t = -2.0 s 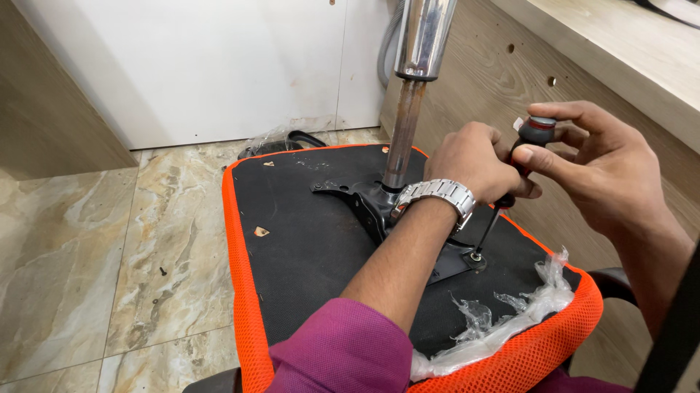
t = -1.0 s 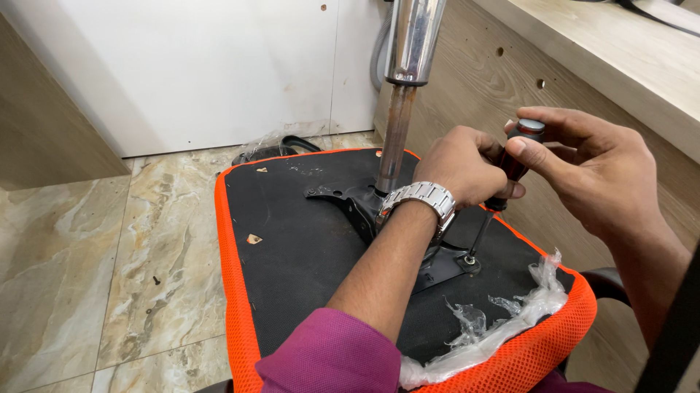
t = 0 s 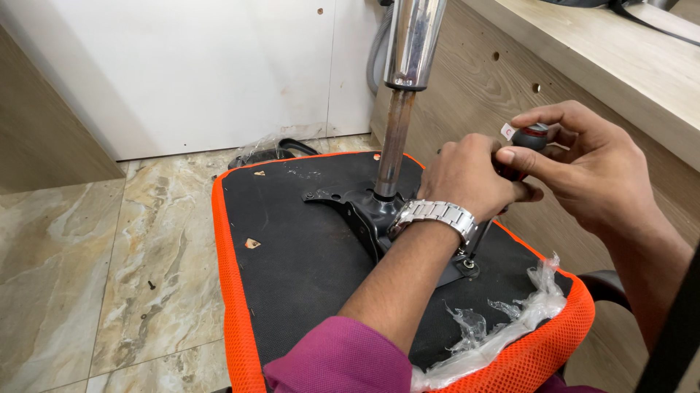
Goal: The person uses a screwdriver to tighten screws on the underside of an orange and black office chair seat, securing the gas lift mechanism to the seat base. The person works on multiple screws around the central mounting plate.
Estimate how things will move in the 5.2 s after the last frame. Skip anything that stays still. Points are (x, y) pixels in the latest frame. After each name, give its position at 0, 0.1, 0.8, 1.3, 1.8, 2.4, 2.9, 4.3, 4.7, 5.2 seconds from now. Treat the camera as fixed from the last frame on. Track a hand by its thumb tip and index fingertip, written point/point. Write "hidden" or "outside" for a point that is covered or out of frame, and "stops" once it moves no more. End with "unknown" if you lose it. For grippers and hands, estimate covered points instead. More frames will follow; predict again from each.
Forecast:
left hand: (538, 197)/(511, 179) (534, 192)/(505, 177) (513, 211)/(499, 186) (501, 216)/(490, 204) (525, 211)/(501, 182) (529, 202)/(504, 184) (514, 202)/(503, 178) (515, 201)/(497, 179) (532, 208)/(499, 189) (534, 203)/(499, 184)
right hand: (509, 154)/(518, 122) (511, 156)/(517, 116) (505, 167)/(517, 121) (523, 175)/(524, 126) (513, 154)/(522, 125) (517, 156)/(520, 127) (524, 157)/(520, 118) (507, 161)/(506, 124) (512, 158)/(515, 125) (513, 155)/(512, 129)

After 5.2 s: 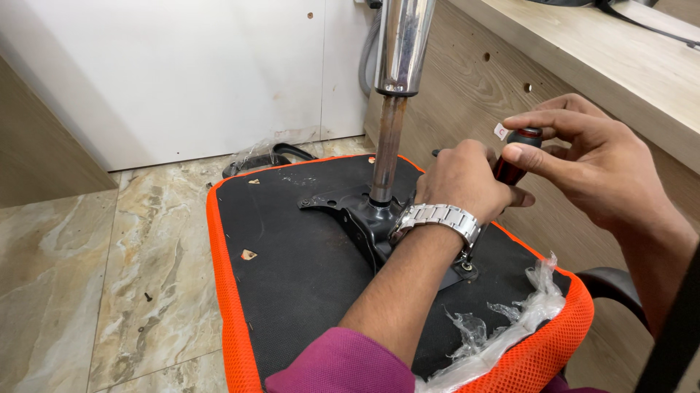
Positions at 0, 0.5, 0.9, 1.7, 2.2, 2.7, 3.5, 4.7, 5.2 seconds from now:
left hand: (534, 203)/(498, 185) (522, 196)/(497, 176) (532, 203)/(502, 187) (527, 201)/(489, 173) (517, 202)/(494, 180) (532, 208)/(492, 192) (527, 206)/(500, 179) (533, 201)/(500, 179) (523, 200)/(501, 173)
right hand: (512, 156)/(510, 130) (523, 159)/(517, 124) (512, 161)/(526, 129) (509, 160)/(519, 126) (504, 164)/(510, 126) (513, 160)/(527, 129) (518, 158)/(520, 125) (511, 161)/(515, 127) (516, 164)/(509, 120)

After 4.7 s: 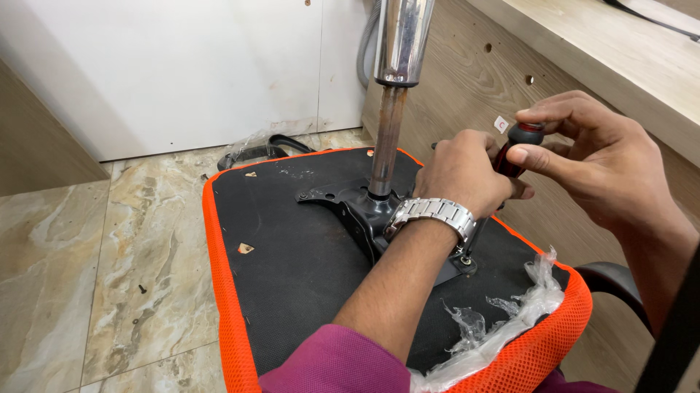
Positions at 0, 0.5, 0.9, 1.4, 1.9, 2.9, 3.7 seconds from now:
left hand: (537, 196)/(503, 174) (526, 195)/(504, 167) (536, 205)/(498, 183) (512, 190)/(492, 167) (524, 191)/(503, 169) (528, 199)/(502, 181) (526, 197)/(493, 166)

